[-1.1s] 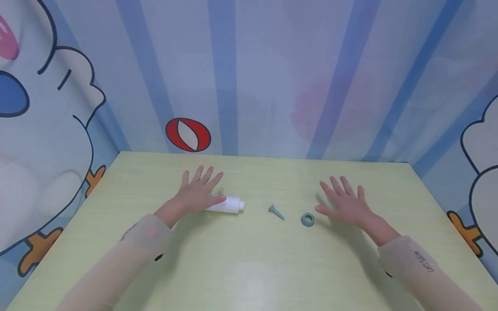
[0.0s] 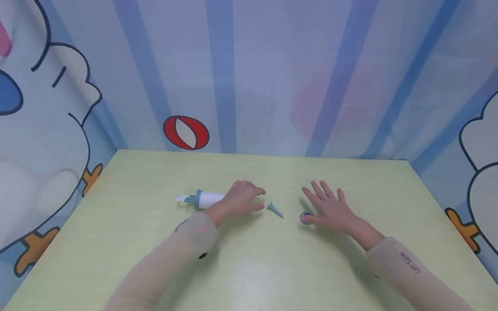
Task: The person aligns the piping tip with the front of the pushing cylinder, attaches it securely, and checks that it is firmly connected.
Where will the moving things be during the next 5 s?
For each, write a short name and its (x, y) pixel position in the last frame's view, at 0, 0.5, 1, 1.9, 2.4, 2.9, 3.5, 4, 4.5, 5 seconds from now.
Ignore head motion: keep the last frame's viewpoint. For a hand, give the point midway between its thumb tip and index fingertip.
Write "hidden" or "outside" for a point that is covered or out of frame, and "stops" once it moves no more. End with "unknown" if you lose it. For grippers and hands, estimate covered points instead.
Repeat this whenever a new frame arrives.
teal piping tip: (275, 210) (275, 210) (276, 210) (278, 206) (279, 199) (281, 194) (283, 195) (286, 198) (289, 202) (288, 202)
teal coupler ring: (306, 217) (306, 217) (306, 217) (307, 215) (303, 207) (301, 198) (293, 198) (286, 199) (283, 199) (280, 199)
left hand: (263, 196) (268, 201) (267, 203) (268, 200) (269, 195) (272, 193) (275, 195) stops
right hand: (298, 199) (297, 201) (298, 204) (300, 212) (298, 202) (295, 195) (289, 195) (282, 196) (279, 197) (275, 197)

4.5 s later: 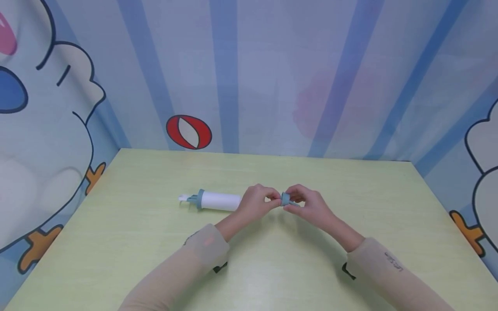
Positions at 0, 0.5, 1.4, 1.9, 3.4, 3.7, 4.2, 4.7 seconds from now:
white icing syringe cylinder: (216, 200) (216, 200) (216, 200) (216, 200) (216, 200) (216, 200) (225, 203) (228, 200)
left hand: (279, 198) (278, 198) (277, 199) (274, 200) (232, 195) (230, 199) (229, 201) (233, 198)

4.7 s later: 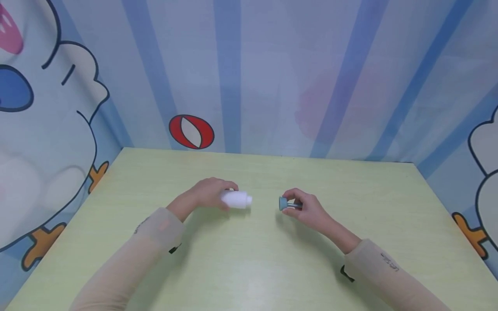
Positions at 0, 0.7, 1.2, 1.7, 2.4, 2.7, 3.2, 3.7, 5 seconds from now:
white icing syringe cylinder: (232, 199) (242, 203) (246, 206) stops
teal piping tip: (293, 206) (284, 206) (280, 207) stops
teal coupler ring: (283, 203) (275, 204) (271, 206) stops
left hand: (235, 198) (245, 201) (249, 204) stops
right hand: (279, 201) (272, 202) (268, 203) stops

